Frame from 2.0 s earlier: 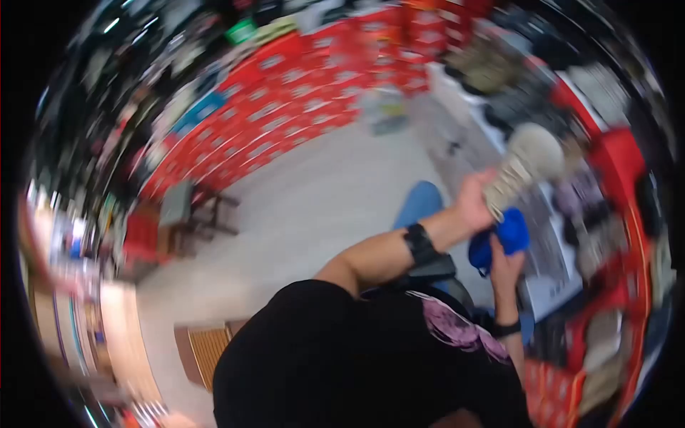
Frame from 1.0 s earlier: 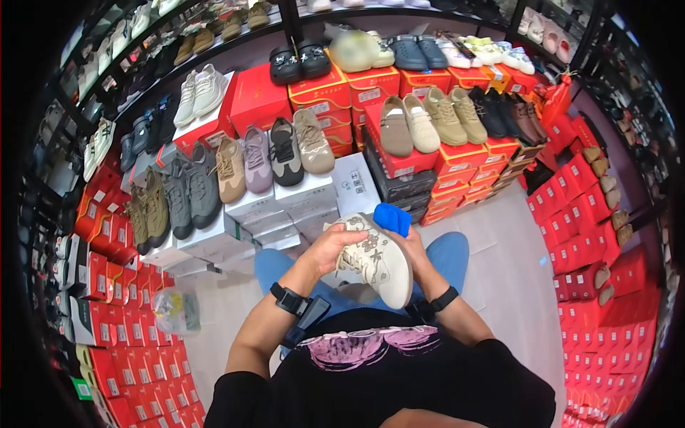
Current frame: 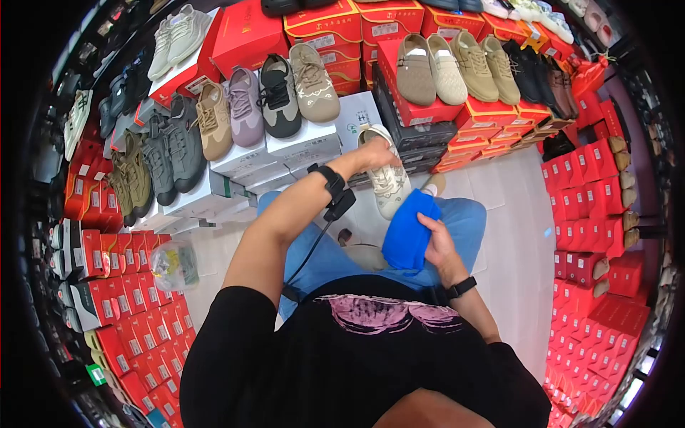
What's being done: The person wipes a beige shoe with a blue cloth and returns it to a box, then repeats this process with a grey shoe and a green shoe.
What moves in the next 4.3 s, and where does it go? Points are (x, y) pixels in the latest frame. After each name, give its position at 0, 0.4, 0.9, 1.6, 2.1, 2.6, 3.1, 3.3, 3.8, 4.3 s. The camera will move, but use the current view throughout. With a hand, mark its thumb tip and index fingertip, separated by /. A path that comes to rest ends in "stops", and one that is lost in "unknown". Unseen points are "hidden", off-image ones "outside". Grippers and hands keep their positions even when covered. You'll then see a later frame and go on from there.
blue cloth: (410, 230) (383, 193) (378, 168) (379, 160) (378, 155) (356, 122) (359, 157) (355, 176) (373, 199) (404, 183)
cream patterned sneaker: (385, 171) (368, 156) (367, 129) (367, 120) (369, 105) (372, 110) stops
taupe embroidered sneaker: (314, 82) (314, 82) (314, 82) (314, 82) (314, 82) (319, 85) (328, 101) (326, 116) (330, 147) (344, 170)
left hand: (400, 163)/(388, 160) (379, 139)/(376, 133) (379, 121)/(376, 115) (376, 118)/(371, 111) (391, 108)/(386, 95) (330, 51)/(315, 38) (350, 94)/(329, 73) (329, 136)/(327, 99) (333, 166)/(326, 140) (351, 189)/(337, 167)
right hand: (419, 214)/(413, 207) (392, 174)/(383, 175) (384, 151)/(377, 152) (381, 145)/(378, 145) (382, 139)/(379, 138) (369, 102)/(355, 102) (367, 137)/(358, 133) (361, 158)/(355, 152) (371, 184)/(367, 174) (391, 181)/(385, 159)

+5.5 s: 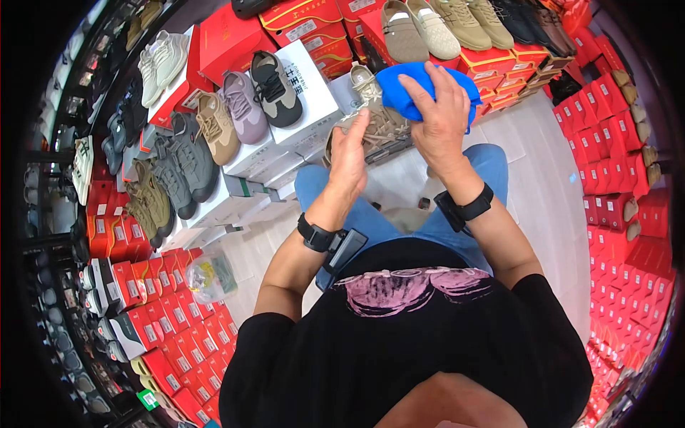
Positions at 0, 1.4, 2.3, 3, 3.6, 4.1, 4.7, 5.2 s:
blue cloth: (426, 94) (378, 162) (447, 155) (355, 107) (325, 148) (334, 171) (350, 180) (360, 105)
taupe embroidered sneaker: (375, 128) (319, 91) (354, 123) (302, 69) stops
grey and black sneaker: (275, 89) (275, 89) (275, 89) (275, 89) (277, 91) (283, 118) (289, 133) (339, 169)
left hand: (363, 110)/(365, 110) (288, 102)/(313, 81) (350, 116)/(342, 98) (313, 64)/(303, 46) (279, 61)/(272, 63) (283, 97)/(274, 98) (286, 152)/(280, 133) (336, 182)/(325, 160)
right hand: (419, 106)/(405, 77) (387, 133)/(373, 129) (460, 130)/(426, 121) (357, 84)/(348, 83) (320, 130)/(312, 128) (331, 154)/(322, 150) (347, 164)/(335, 159) (349, 98)/(346, 78)

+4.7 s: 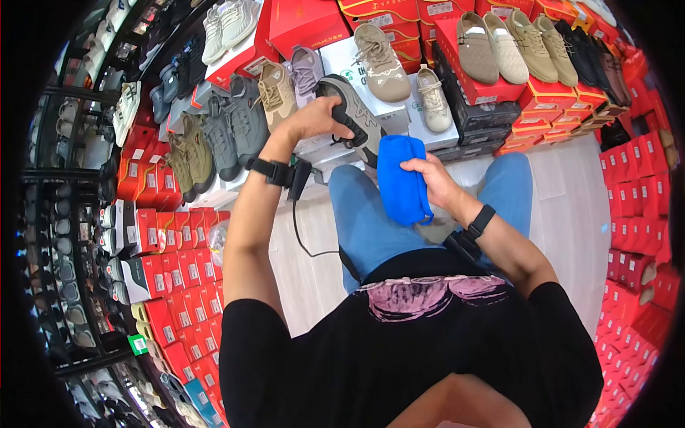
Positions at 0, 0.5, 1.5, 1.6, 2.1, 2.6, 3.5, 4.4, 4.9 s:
blue cloth: (404, 180) (431, 109) (458, 133) (459, 119) (426, 117) (426, 164) (431, 151) (440, 170) (377, 132)
grey and black sneaker: (353, 120) (399, 169) (400, 140) (407, 132) (411, 92) (351, 90) (358, 104) (369, 117) (342, 80)
left hand: (347, 137)/(343, 117) (391, 179)/(384, 154) (406, 143)/(385, 127) (410, 126)/(388, 118) (380, 103)/(399, 97) (323, 100)/(341, 82) (322, 119)/(347, 104) (363, 108)/(355, 100) (346, 71)/(341, 54)
right hand: (405, 163)/(394, 156) (423, 100)/(422, 80) (468, 157)/(462, 123) (473, 136)/(465, 102) (424, 131)/(407, 105) (428, 146)/(424, 133) (436, 130)/(426, 126) (445, 149)/(424, 140) (374, 112)/(366, 111)

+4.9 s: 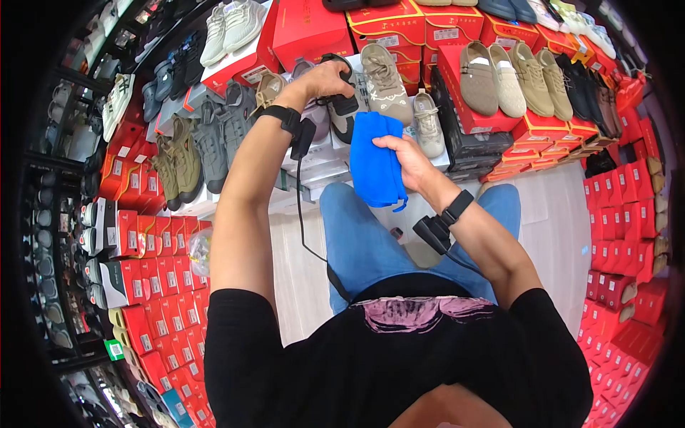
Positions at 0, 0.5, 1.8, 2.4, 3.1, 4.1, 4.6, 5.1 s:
blue cloth: (377, 159) (380, 158) (384, 228) (369, 236) (377, 241) (347, 200) (320, 161) (332, 216)
lilac sneaker: (307, 86) (307, 86) (307, 86) (307, 86) (307, 86) (307, 86) (311, 99) (296, 150)
left hand: (349, 92)/(345, 73) (350, 87)/(348, 65) (292, 220)/(292, 220) (278, 224)/(278, 223) (256, 250)/(255, 247) (288, 139)/(288, 130) (321, 88)/(307, 70) (303, 170)/(291, 147)
right hand: (376, 139)/(367, 136) (380, 138)/(372, 133) (376, 215)/(371, 217) (365, 223)/(361, 225) (369, 230)/(369, 227) (348, 184)/(341, 181) (321, 144)/(316, 140) (329, 203)/(328, 193)

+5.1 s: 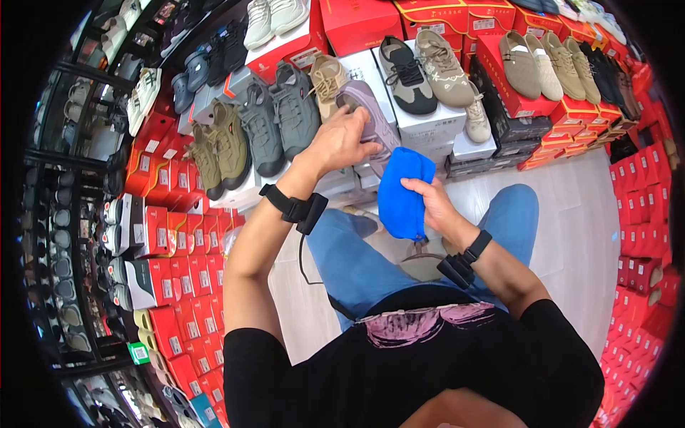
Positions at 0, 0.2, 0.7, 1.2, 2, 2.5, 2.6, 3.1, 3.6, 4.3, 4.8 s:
blue cloth: (406, 194) (409, 223) (428, 243) (361, 197) (396, 184) (376, 230) (386, 227) (383, 228) (404, 227) (429, 192) (400, 143)
lilac sneaker: (370, 124) (368, 160) (364, 216) (395, 247) (377, 210) (334, 170) (320, 171) (327, 168) (386, 201) (368, 132) (368, 88)
left hand: (376, 145)/(363, 122) (372, 183)/(361, 154) (359, 229)/(355, 207) (381, 257)/(375, 230) (354, 192)/(372, 186) (305, 187)/(332, 172) (291, 188)/(307, 168) (303, 186)/(318, 167) (353, 197)/(369, 187) (368, 125)/(362, 107) (376, 81)/(374, 64)
right hand: (404, 180)/(399, 171) (406, 214)/(401, 202) (419, 236)/(408, 222) (375, 207)/(373, 188) (386, 196)/(368, 180) (388, 239)/(373, 222) (389, 238)/(384, 220) (387, 204)/(379, 202) (407, 177)/(395, 175) (434, 174)/(422, 166) (401, 122)/(395, 120)

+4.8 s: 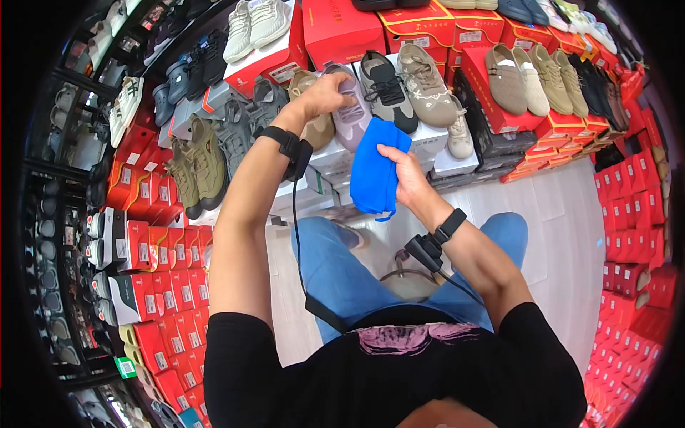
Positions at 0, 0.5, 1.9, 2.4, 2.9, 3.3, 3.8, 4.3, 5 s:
blue cloth: (378, 167) (358, 175) (355, 242) (400, 255) (337, 232) (375, 227) (348, 224) (350, 241) (357, 248)
tan sneaker: (310, 112) (312, 112) (310, 195) (341, 234) (373, 257) (321, 228) (335, 196) (285, 200) (286, 204)
left hand: (354, 101)/(354, 82) (320, 75)/(305, 65) (310, 219)/(298, 198) (341, 256)/(330, 233) (363, 265)/(356, 243) (330, 235)/(310, 220) (312, 220)/(327, 211) (269, 226)/(279, 204) (264, 224)/(280, 199)
right hand: (379, 145)/(373, 142) (358, 153)/(351, 151) (352, 225)/(346, 220) (394, 243)/(384, 234) (354, 239)/(340, 221) (383, 244)/(375, 221) (343, 242)/(322, 229) (356, 251)/(344, 233) (358, 223)/(351, 215)

